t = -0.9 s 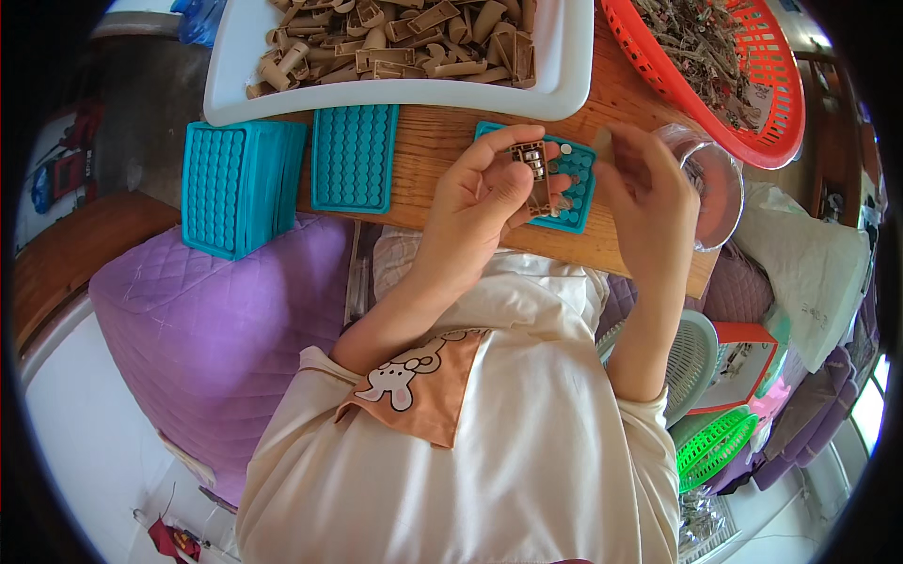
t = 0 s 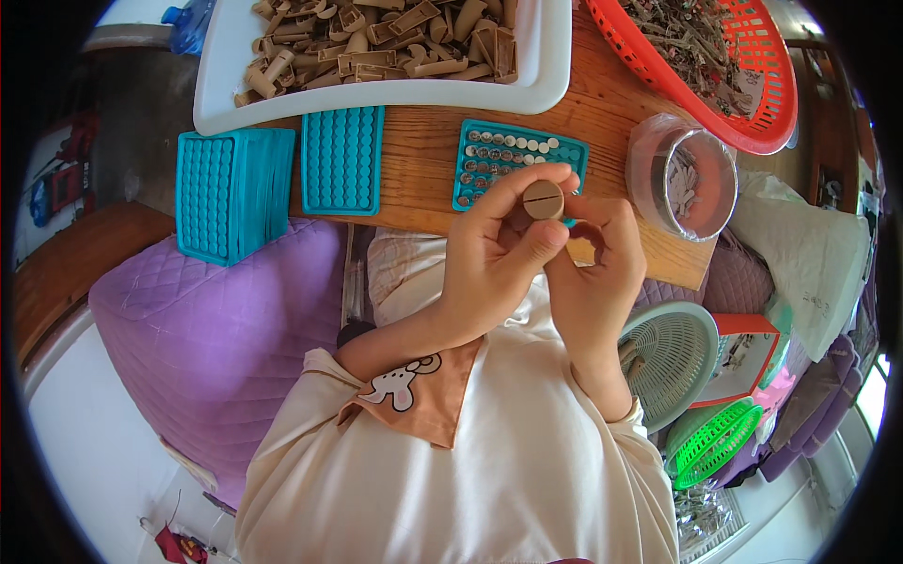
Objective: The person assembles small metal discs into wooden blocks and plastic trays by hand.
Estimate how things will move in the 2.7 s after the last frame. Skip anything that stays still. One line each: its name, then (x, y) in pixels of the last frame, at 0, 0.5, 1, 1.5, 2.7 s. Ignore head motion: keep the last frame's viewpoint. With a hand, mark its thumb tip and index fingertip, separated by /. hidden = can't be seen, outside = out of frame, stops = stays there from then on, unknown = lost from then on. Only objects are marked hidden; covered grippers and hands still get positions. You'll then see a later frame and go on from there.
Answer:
tan cylindrical battery casing: (543, 202) (536, 222) (552, 203) (559, 196) (579, 249)
left hand: (562, 227)/(562, 172) (509, 209)/(560, 195) (523, 189)/(566, 162) (530, 178)/(556, 156) (575, 225)/(594, 212)
right hand: (538, 228)/(568, 203) (519, 261)/(552, 245) (552, 231)/(557, 229) (684, 175)/(684, 161) (629, 250)/(638, 227)

